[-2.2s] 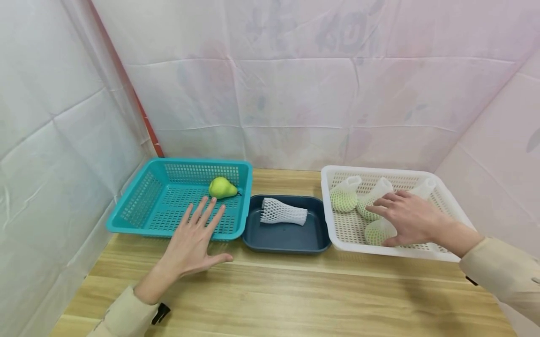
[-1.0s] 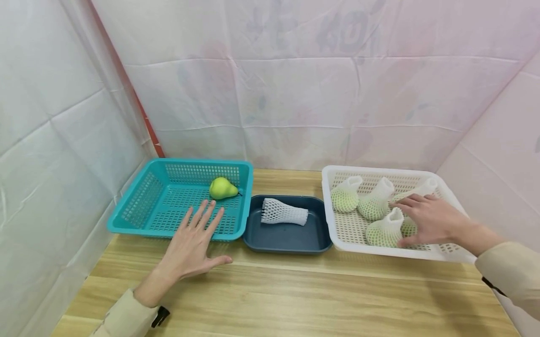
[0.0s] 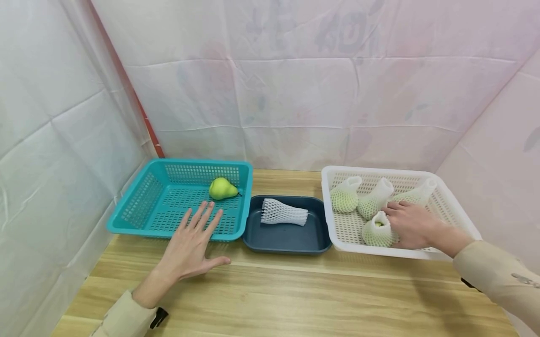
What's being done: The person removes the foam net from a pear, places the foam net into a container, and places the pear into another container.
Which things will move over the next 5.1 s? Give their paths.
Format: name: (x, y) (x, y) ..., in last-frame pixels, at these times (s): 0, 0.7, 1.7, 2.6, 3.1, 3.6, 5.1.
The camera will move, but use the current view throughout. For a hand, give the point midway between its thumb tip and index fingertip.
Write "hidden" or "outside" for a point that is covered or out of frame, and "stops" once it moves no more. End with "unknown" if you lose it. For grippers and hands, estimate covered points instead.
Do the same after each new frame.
green pear: (377, 233) (377, 231) (361, 216) (322, 243) (304, 267) (295, 282) (290, 295)
white foam net: (378, 230) (378, 227) (370, 216) (332, 244) (312, 267) (299, 281) (290, 294)
left hand: (233, 237) (232, 237) (239, 237) (244, 239) (246, 241) (244, 242) (242, 244)
right hand: (397, 237) (396, 235) (376, 216) (337, 246) (318, 271) (307, 286) (300, 299)

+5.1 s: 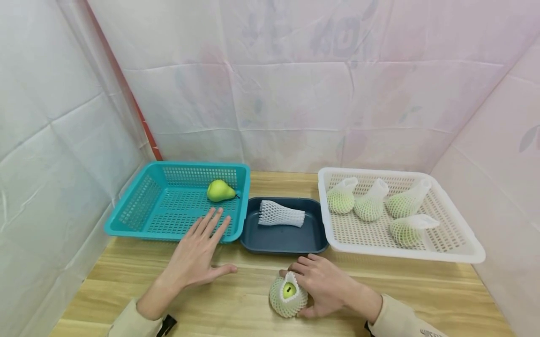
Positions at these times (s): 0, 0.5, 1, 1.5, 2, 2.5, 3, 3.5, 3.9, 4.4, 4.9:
green pear: (288, 295) (285, 295) (282, 284) (281, 268) (279, 262) (279, 261) (277, 262) (273, 260) (271, 258) stops
white foam net: (288, 294) (287, 294) (289, 285) (292, 274) (290, 269) (291, 267) (291, 269) (287, 265) (285, 262) stops
left hand: (240, 245) (241, 246) (247, 249) (262, 257) (279, 263) (287, 264) (289, 266) (284, 264) (280, 261) (275, 257) (277, 256)
right hand: (298, 299) (296, 297) (292, 287) (290, 265) (292, 254) (292, 259) (291, 263) (299, 267) (308, 272) (305, 263) (296, 253)

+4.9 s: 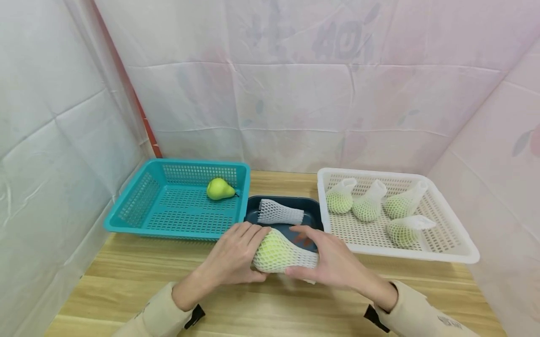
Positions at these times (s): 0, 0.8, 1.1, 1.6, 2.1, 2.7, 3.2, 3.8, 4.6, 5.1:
green pear: (273, 253) (276, 253) (278, 253) (283, 253) (287, 254) (286, 254) (284, 255) (282, 255) (277, 254) (275, 253)
right hand: (295, 252) (285, 252) (281, 253) (287, 254) (290, 255) (289, 255) (287, 255) (287, 257) (305, 257) (312, 260)

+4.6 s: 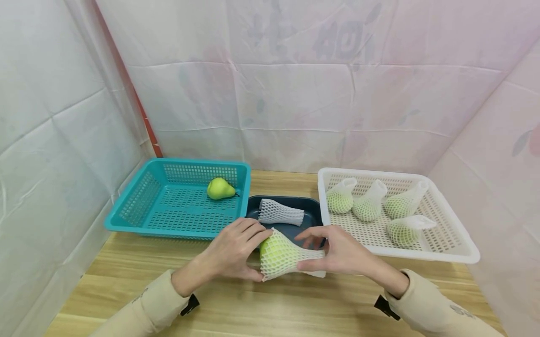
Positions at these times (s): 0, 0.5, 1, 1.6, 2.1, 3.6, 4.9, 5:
green pear: (278, 254) (275, 253) (269, 250) (253, 241) (235, 236) (228, 234) (207, 210) (205, 208)
white foam net: (289, 256) (290, 257) (292, 254) (295, 246) (295, 229) (286, 235) stops
left hand: (278, 259) (276, 257) (270, 252) (254, 245) (234, 241) (226, 239) (205, 214) (203, 212)
right hand: (305, 257) (312, 260) (316, 256) (320, 247) (320, 231) (302, 231) (328, 239) (332, 240)

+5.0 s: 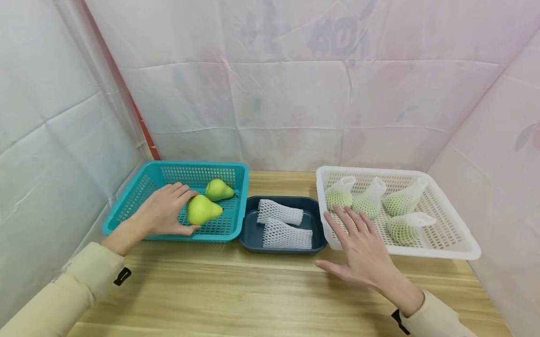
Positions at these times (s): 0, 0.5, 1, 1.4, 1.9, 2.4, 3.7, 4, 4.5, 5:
green pear: (202, 210) (194, 200) (187, 192) (188, 190) (189, 194) (189, 194) (186, 198) stops
left hand: (201, 214) (194, 203) (188, 194) (190, 192) (191, 195) (190, 193) (200, 199) (212, 211) (220, 225) (224, 233)
right hand: (331, 240) (339, 242) (343, 243) (344, 243) (344, 242) (346, 241) (370, 229) (379, 225) (397, 224) (414, 219)

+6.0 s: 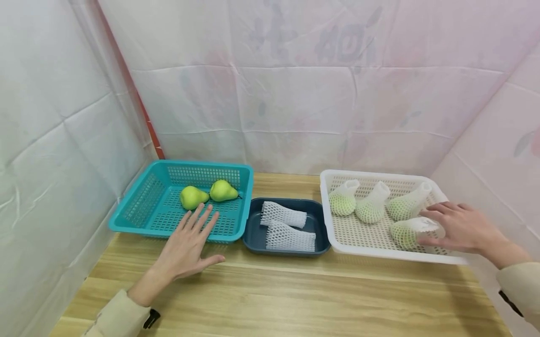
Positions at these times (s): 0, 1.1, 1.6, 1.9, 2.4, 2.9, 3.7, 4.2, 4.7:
pear wrapped in white foam net: (410, 233) (404, 233) (401, 233) (397, 233) (396, 233) (403, 225) (388, 220) (370, 226) (348, 233)
right hand: (432, 230) (412, 236) (409, 238) (407, 237) (407, 236) (414, 229) (399, 225) (378, 227) (350, 227)

